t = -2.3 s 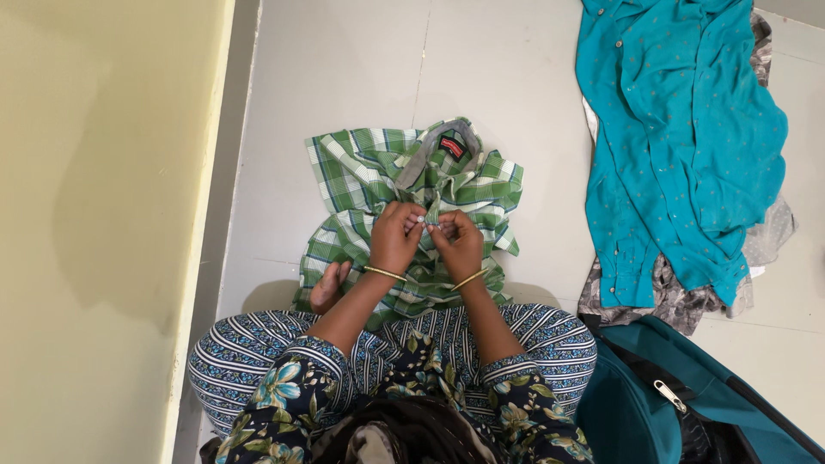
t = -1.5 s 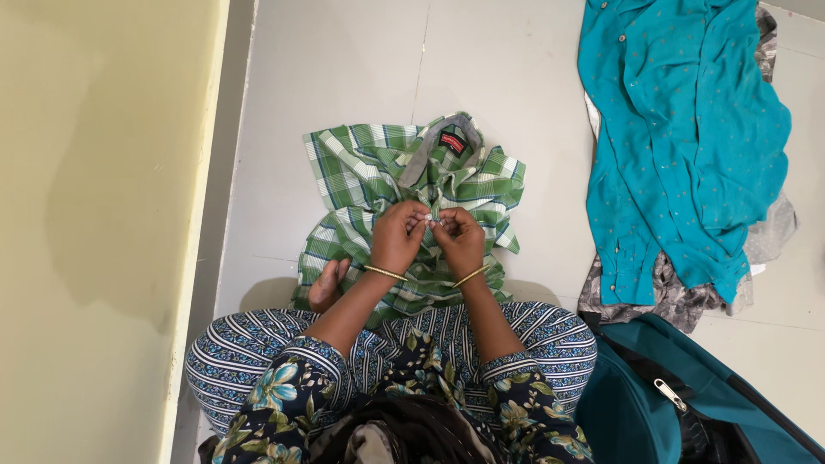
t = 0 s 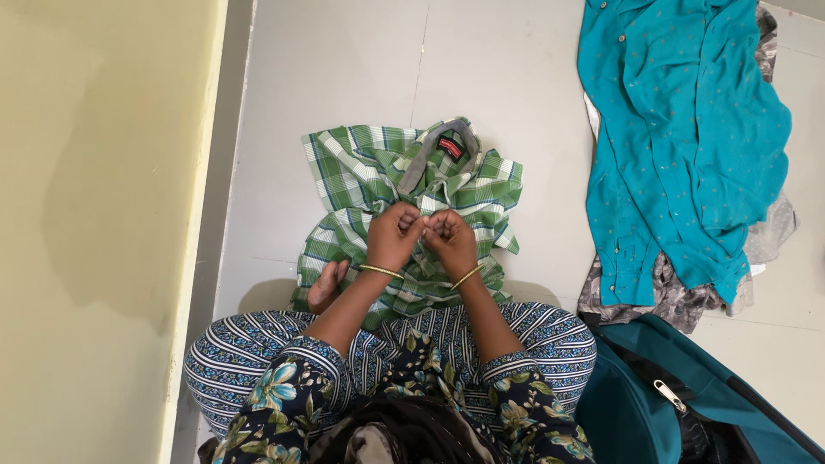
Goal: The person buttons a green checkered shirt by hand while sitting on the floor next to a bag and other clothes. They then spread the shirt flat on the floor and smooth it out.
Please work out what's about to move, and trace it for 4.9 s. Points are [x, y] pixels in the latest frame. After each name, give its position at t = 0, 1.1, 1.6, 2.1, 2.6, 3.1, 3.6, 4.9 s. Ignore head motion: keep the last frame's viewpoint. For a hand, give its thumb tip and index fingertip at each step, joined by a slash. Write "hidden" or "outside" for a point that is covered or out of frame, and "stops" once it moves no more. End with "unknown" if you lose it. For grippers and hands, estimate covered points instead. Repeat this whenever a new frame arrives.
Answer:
left hand: [424, 220]/[417, 219] [422, 222]/[417, 218] [420, 223]/[415, 217] [419, 225]/[412, 220] [420, 234]/[414, 229] [420, 238]/[415, 232] [418, 239]/[413, 229] [359, 222]/[336, 204]
right hand: [425, 231]/[429, 224] [424, 234]/[433, 229] [417, 242]/[427, 234] [418, 248]/[426, 242] [421, 248]/[429, 241] [425, 240]/[426, 237] [426, 240]/[427, 235] [408, 270]/[407, 254]

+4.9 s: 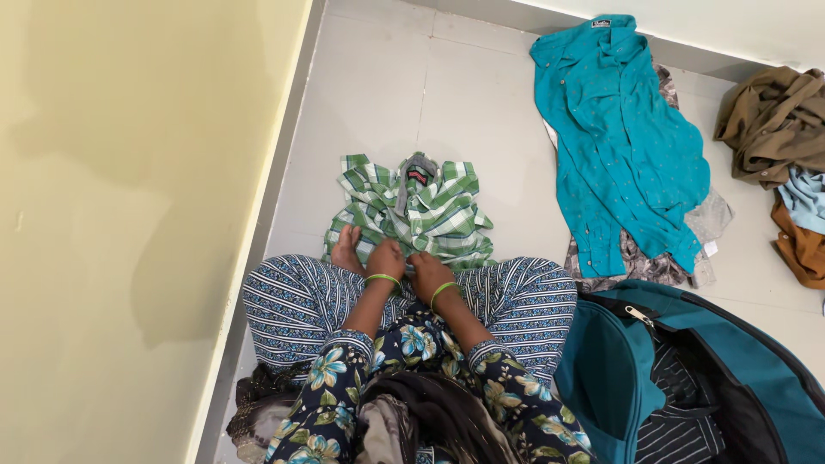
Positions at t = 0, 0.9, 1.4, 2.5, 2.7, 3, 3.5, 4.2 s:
green checkered shirt: [412, 222] [412, 217] [410, 205] [402, 206] [405, 205] [406, 200] [411, 203] [418, 199]
left hand: [367, 240]/[348, 224] [405, 276]/[404, 244] [398, 275]/[401, 235] [378, 252]/[380, 247] [383, 245]/[384, 238] [405, 228]/[405, 222] [407, 238]/[413, 229] [414, 243]/[406, 225]
right hand: [412, 276]/[410, 262] [413, 273]/[410, 241] [416, 253]/[408, 224] [412, 273]/[404, 242] [411, 276]/[402, 239] [414, 246]/[414, 222] [470, 229]/[460, 214] [421, 274]/[424, 230]

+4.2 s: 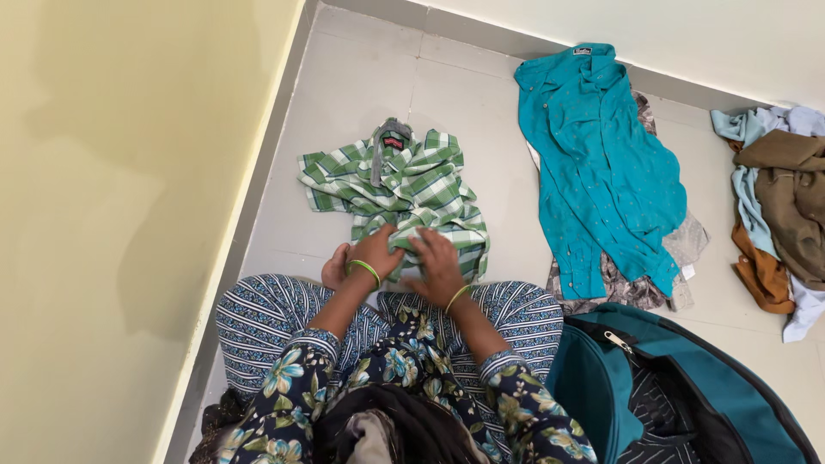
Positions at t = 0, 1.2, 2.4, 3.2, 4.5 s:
green checkered shirt: [407, 206] [412, 217] [433, 217] [420, 201] [433, 251]
left hand: [402, 250]/[394, 231] [365, 220]/[348, 202] [249, 132]/[213, 109] [256, 112]/[196, 79] [219, 260]/[250, 233]
right hand: [408, 281]/[412, 237] [474, 290]/[476, 278] [658, 229]/[664, 235] [654, 218]/[655, 208] [767, 285]/[761, 278]

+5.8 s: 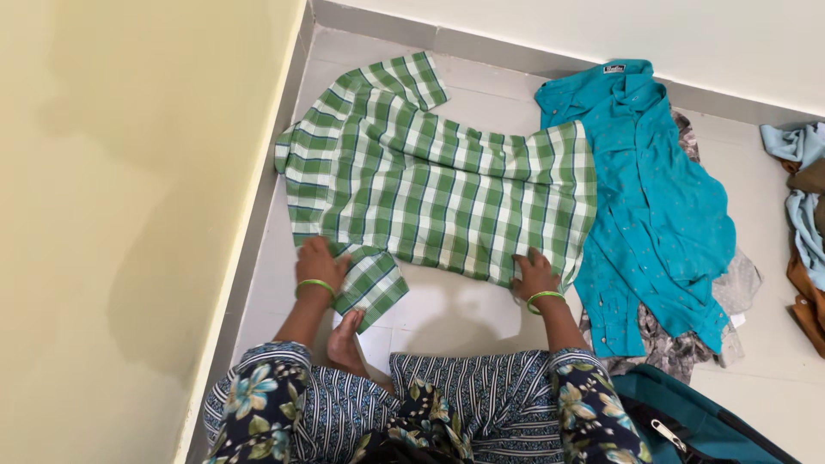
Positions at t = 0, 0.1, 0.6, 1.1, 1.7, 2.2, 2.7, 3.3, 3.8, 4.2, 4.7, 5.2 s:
green checkered shirt: [438, 187] [437, 188] [436, 193] [434, 202] [427, 200] [432, 208] [428, 207] [429, 208] [420, 215] [425, 212] [419, 229] [413, 220]
left hand: [349, 258]/[323, 243] [369, 270]/[345, 249] [332, 314]/[324, 250] [322, 335]/[323, 271] [353, 246]/[350, 227] [317, 243]/[306, 215] [346, 242]/[325, 210] [327, 239]/[318, 209] [418, 288]/[420, 251] [332, 244]/[324, 214] [326, 273]/[311, 247] [366, 202]/[360, 170]
right hand: [512, 282]/[515, 256] [507, 285]/[511, 258] [507, 299]/[528, 259] [551, 303]/[562, 281] [431, 276]/[439, 244] [525, 280]/[541, 247] [511, 284]/[523, 250] [558, 273]/[572, 250] [451, 294]/[451, 259] [549, 273]/[564, 250] [541, 297]/[555, 271] [468, 285]/[464, 257]

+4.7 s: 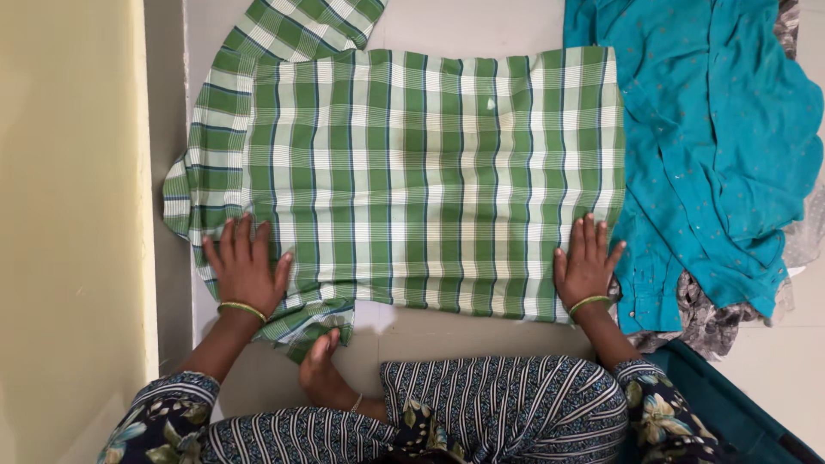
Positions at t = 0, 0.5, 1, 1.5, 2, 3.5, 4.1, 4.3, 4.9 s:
green checkered shirt: [402, 180] [393, 168] [396, 174] [396, 161] [401, 154] [394, 178] [380, 174] [382, 166] [383, 181]
left hand: [288, 254]/[264, 221] [326, 148]/[312, 99] [485, 219]/[502, 183] [520, 132]/[528, 98] [543, 81]/[552, 44] [296, 129]/[264, 88] [277, 109]/[251, 63] [263, 103]/[240, 59] [281, 113]/[258, 76]
right hand: [556, 253]/[578, 220] [467, 248]/[462, 211] [469, 253]/[468, 219] [468, 251]/[463, 214] [469, 252]/[463, 217] [462, 260]/[461, 222] [518, 110]/[536, 73] [536, 102]/[555, 66] [522, 110]/[544, 75]

